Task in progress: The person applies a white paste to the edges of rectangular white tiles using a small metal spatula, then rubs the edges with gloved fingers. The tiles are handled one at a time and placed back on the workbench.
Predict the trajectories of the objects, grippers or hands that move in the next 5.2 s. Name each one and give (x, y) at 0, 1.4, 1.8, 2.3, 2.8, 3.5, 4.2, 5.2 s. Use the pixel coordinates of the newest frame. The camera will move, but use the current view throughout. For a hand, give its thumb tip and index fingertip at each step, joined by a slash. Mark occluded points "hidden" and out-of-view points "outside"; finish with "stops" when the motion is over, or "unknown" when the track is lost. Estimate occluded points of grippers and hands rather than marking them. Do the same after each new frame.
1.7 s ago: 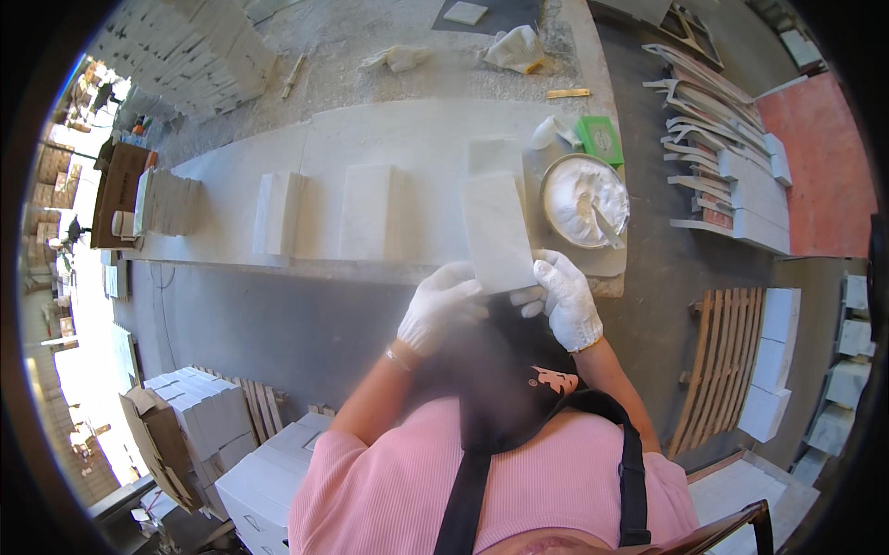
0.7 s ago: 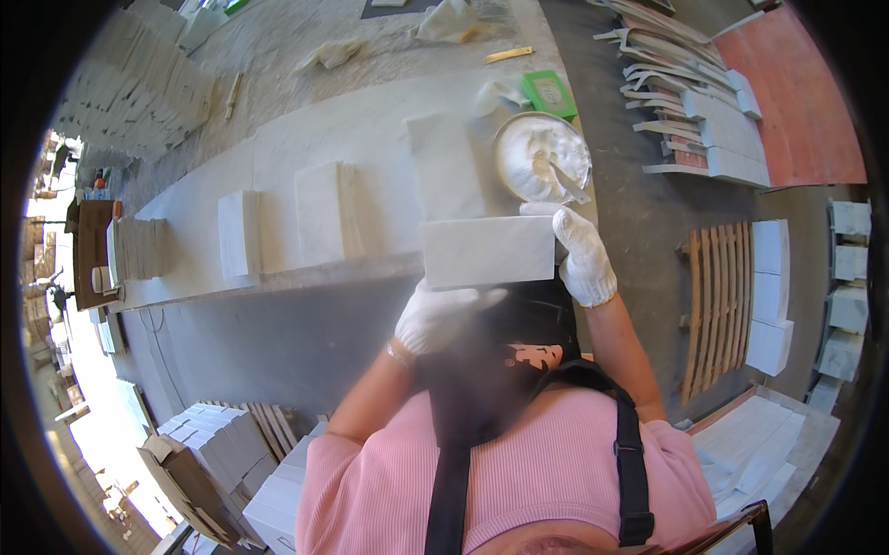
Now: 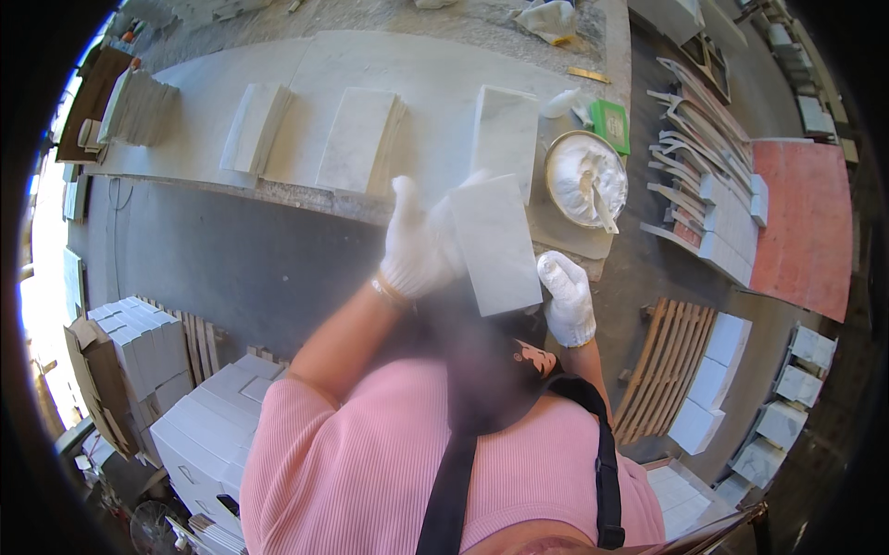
white rectangular marble tile: (496, 244) (391, 156) (351, 129) (360, 138) stops
left hand: (394, 173)/(494, 178) (336, 118)/(381, 96) (342, 96)/(351, 79) (379, 115)/(360, 76) (401, 116)/(384, 96) (406, 128)/(382, 78) (390, 196)/(341, 113) (384, 184)/(340, 112)
right hand: (542, 262)/(530, 272) (515, 277)/(511, 228) (527, 266)/(522, 231) (521, 260)/(514, 230) (504, 265)/(500, 236) (501, 250)/(494, 238) (497, 251)/(489, 236) (498, 251)/(493, 249)

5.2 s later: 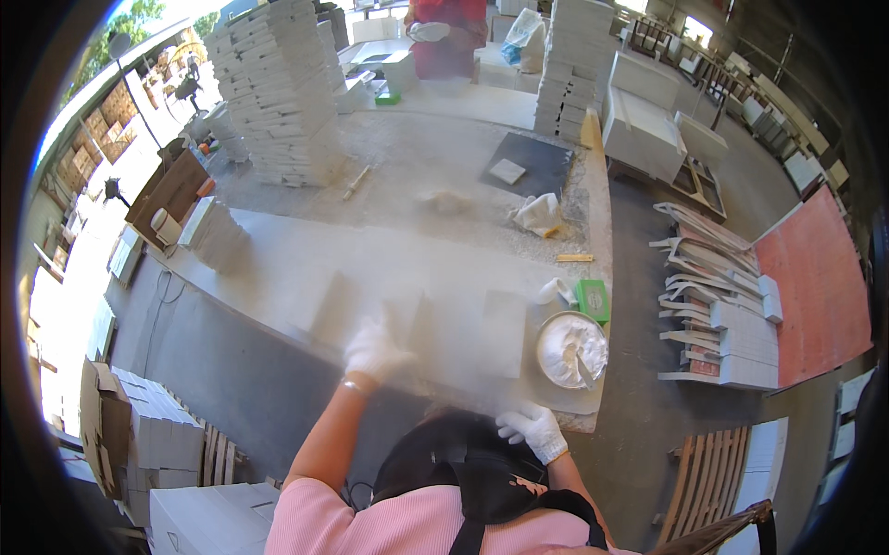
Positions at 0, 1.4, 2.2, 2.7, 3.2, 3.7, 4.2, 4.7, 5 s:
left hand: (413, 360)/(382, 299) (438, 319)/(422, 309) (430, 304)/(420, 295) (428, 300)/(418, 293) (430, 294)/(425, 286) (433, 292)/(427, 284) (442, 328)/(429, 285) (433, 386)/(433, 347) (510, 327)/(518, 293)
right hand: (505, 416)/(502, 415) (519, 432)/(515, 433) (508, 409)/(505, 405) (504, 408)/(502, 402) (514, 400)/(512, 394) (516, 396)/(515, 391) (514, 403)/(512, 399) (506, 406)/(502, 400) (519, 401)/(526, 378)

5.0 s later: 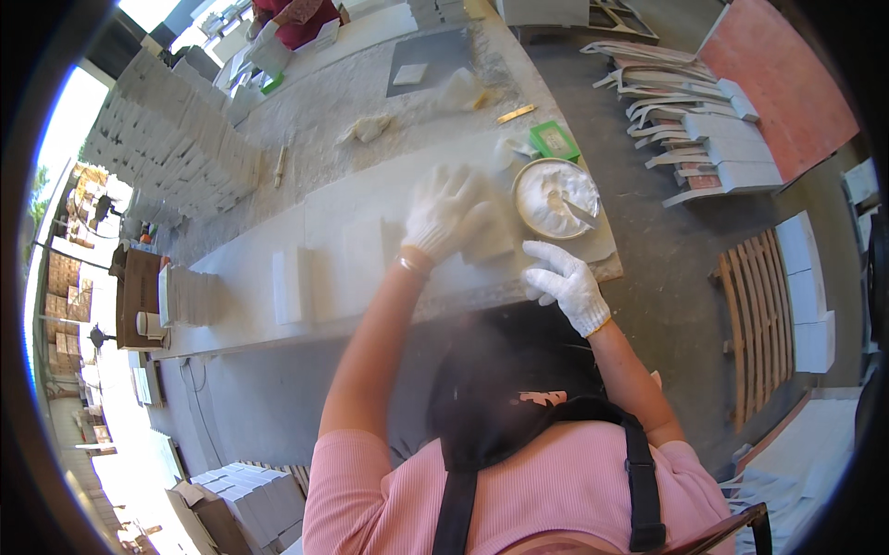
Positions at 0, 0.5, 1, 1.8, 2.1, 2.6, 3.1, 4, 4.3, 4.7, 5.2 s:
white rectangular marble tile: (479, 212) (475, 214) (475, 227) (521, 307) (538, 317) (538, 304) (539, 301) (530, 272) (528, 272) (418, 281) (292, 288)
left hand: (481, 208)/(472, 172) (485, 298)/(486, 261) (457, 266)/(446, 250) (514, 324)/(510, 289) (531, 334)/(533, 295) (508, 303)/(525, 282) (504, 298)/(524, 283) (503, 290)/(522, 257) (495, 294)/(517, 258) (386, 287)/(387, 259) (271, 281)/(265, 269)
right hand: (530, 276)/(526, 251) (515, 274)/(518, 235) (513, 280)/(508, 250) (526, 317)/(531, 283) (539, 240)/(552, 203) (566, 261)/(556, 250) (557, 271)/(543, 259) (589, 248)/(563, 248) (589, 251)/(563, 251) (541, 281)/(520, 276) (533, 302)/(519, 298)

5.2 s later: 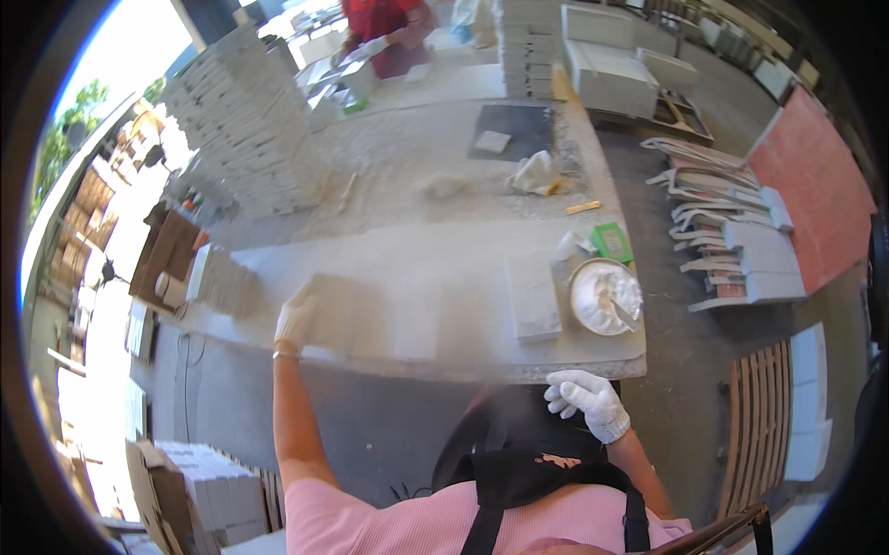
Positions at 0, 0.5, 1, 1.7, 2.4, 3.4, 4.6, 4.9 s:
white rectangular marble tile: (533, 294) (533, 294) (533, 294) (533, 294) (533, 296) (543, 366) (546, 372) (515, 343)
left hand: (314, 299)/(309, 285) (284, 448)/(343, 432) (398, 483)/(504, 438) (546, 283)/(545, 248) (509, 352)/(502, 326) (524, 385)/(544, 372) (479, 352)/(550, 350) (471, 343)/(517, 327)
right hand: (564, 385)/(551, 379) (542, 385)/(529, 375) (555, 389)/(541, 378) (560, 365)/(569, 333) (553, 362)/(559, 329) (565, 405)/(557, 399) (608, 348)/(595, 360) (590, 363)/(575, 362)

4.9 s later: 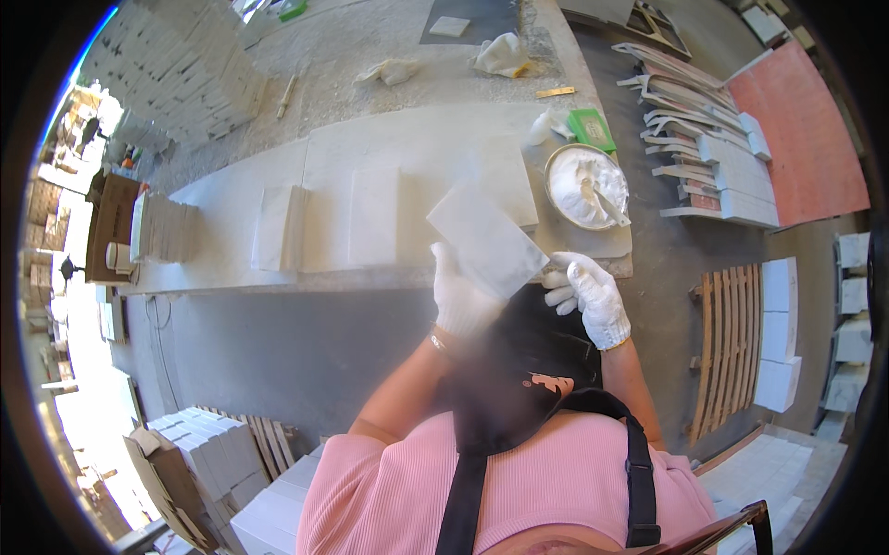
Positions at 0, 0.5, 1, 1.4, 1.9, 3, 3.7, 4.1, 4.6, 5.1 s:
white rectangular marble tile: (488, 239) (516, 247) (521, 254) (513, 250) (535, 261) (563, 297) (361, 256) (269, 227) (280, 229) (271, 223)
left hand: (435, 242)/(488, 220) (474, 244)/(518, 233) (478, 245)/(526, 236) (474, 245)/(516, 233) (494, 250)/(539, 241) (495, 256)/(556, 265) (350, 246)/(347, 207) (261, 213)/(247, 190) (303, 224)/(266, 187) (380, 193)/(371, 156)
right hand: (574, 261)/(555, 260) (577, 249)/(565, 245) (587, 250)/(566, 250) (560, 302)/(559, 277) (595, 276)/(571, 267) (614, 275)/(591, 266) (612, 274)/(583, 271) (600, 265)/(579, 263) (582, 267)/(566, 262) (557, 249)/(554, 225)

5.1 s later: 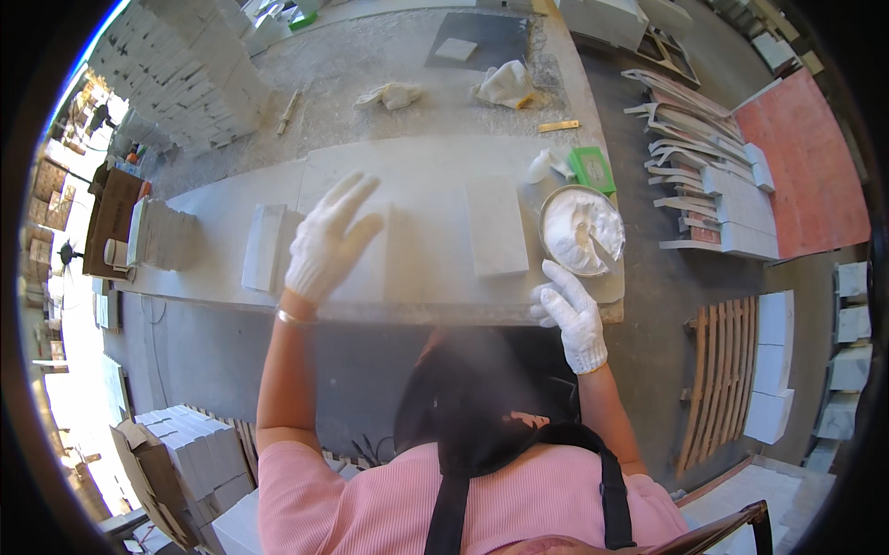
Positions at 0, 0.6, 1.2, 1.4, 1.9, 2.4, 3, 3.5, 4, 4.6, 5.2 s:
white rectangular marble tile: (497, 226) (497, 226) (498, 254) (505, 277) (501, 320) (528, 346) (534, 329) (542, 320) (535, 321) (502, 285) (511, 300)
left hand: (371, 227)/(364, 188) (509, 331)/(519, 294) (469, 325)/(463, 288) (464, 328)/(478, 317) (485, 321)/(494, 303) (511, 351)/(520, 323) (509, 311)/(524, 301) (513, 339)/(532, 313) (504, 315)/(518, 303) (480, 293)/(485, 299) (512, 331)/(512, 334)
right hand: (547, 293)/(547, 267) (530, 309)/(540, 270) (533, 327)/(532, 299) (541, 318)/(525, 317) (520, 362)/(514, 357) (576, 292)/(561, 294) (564, 314)/(553, 310) (575, 305)/(562, 297) (565, 304)/(551, 296) (528, 353)/(575, 289) (542, 325)/(546, 296)

